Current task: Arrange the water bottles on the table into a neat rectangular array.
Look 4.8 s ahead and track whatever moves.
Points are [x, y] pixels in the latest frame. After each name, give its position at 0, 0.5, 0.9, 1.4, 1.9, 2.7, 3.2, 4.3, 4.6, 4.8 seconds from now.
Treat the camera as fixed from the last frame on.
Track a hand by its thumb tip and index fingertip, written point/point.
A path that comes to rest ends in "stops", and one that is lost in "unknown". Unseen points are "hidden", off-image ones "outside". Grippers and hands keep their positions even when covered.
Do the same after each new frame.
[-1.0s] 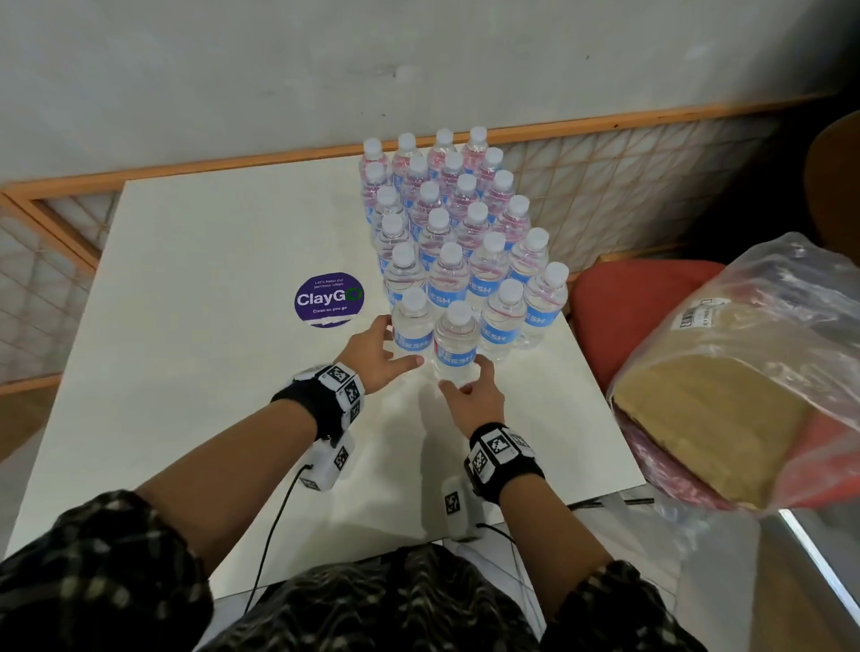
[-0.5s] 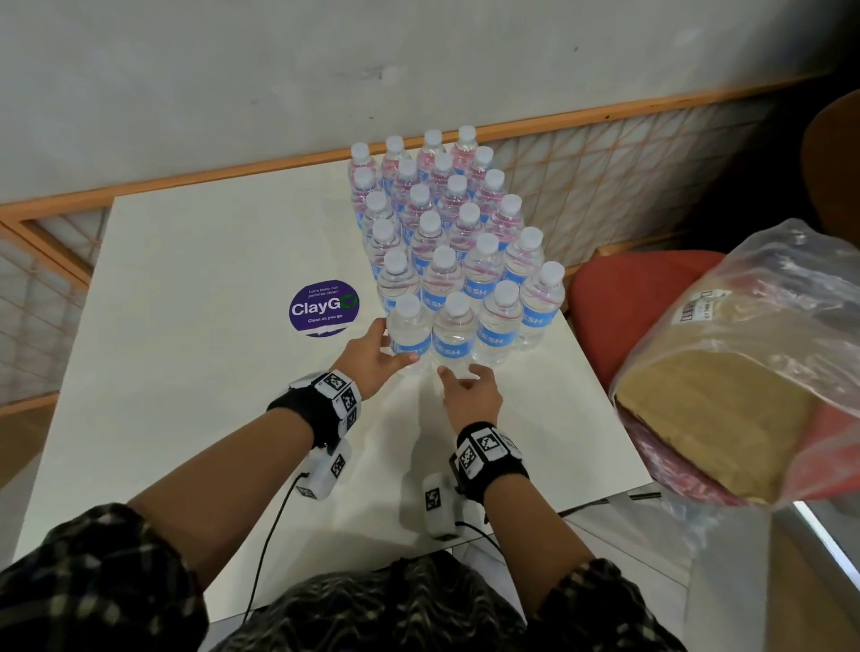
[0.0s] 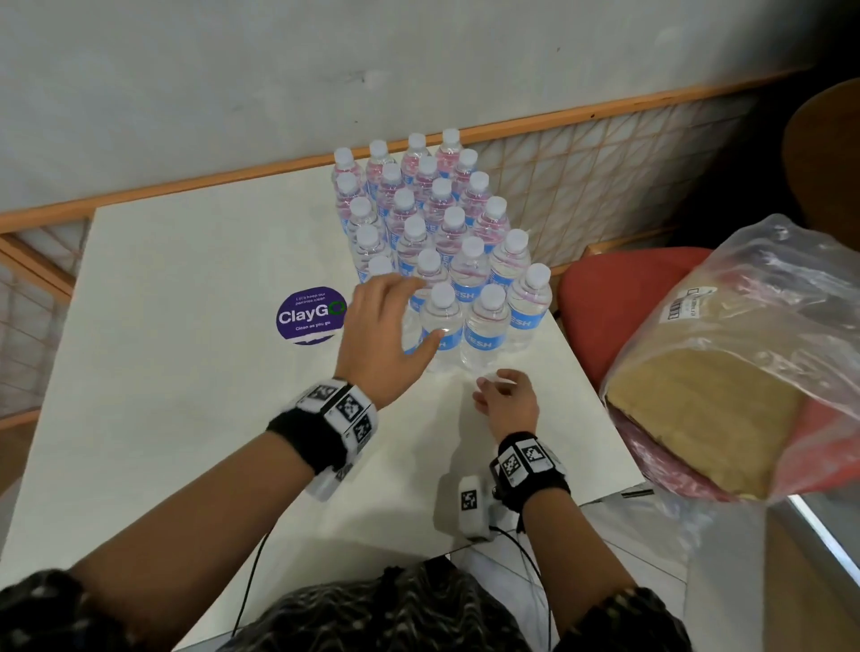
clear water bottle with blue label: [402, 327] [402, 327] [402, 327] [402, 327] [402, 327] [400, 340] hidden [400, 344] stops
left hand: [436, 329]/[417, 281] [474, 295]/[492, 263] [483, 305]/[492, 264] [481, 299]/[490, 261] [464, 311]/[462, 256] [415, 348]/[400, 302] [478, 290]/[481, 245] [477, 251]/[484, 228] [476, 251]/[480, 234] [478, 251]/[481, 236]
right hand: [482, 380]/[495, 375] [476, 367]/[497, 348] [514, 352]/[538, 329] [511, 343]/[531, 324] [495, 354]/[514, 348] [470, 337]/[483, 344] [540, 289]/[548, 251] [521, 248]/[501, 230] [517, 241]/[498, 229] [514, 245]/[498, 229]

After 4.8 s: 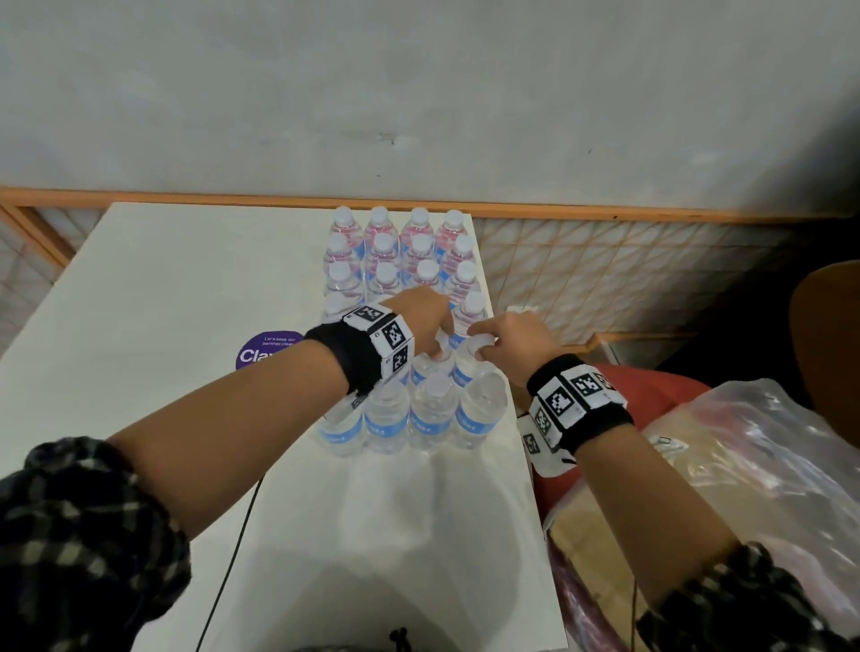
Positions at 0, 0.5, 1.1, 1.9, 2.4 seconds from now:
left hand: [440, 347]/[451, 330] [343, 351]/[355, 321] [340, 347]/[345, 334] [430, 307]/[437, 295] [359, 310]/[366, 274]
right hand: [480, 349]/[470, 327] [402, 341]/[385, 315] [388, 347]/[381, 325] [476, 310]/[467, 288] [407, 301]/[391, 275]

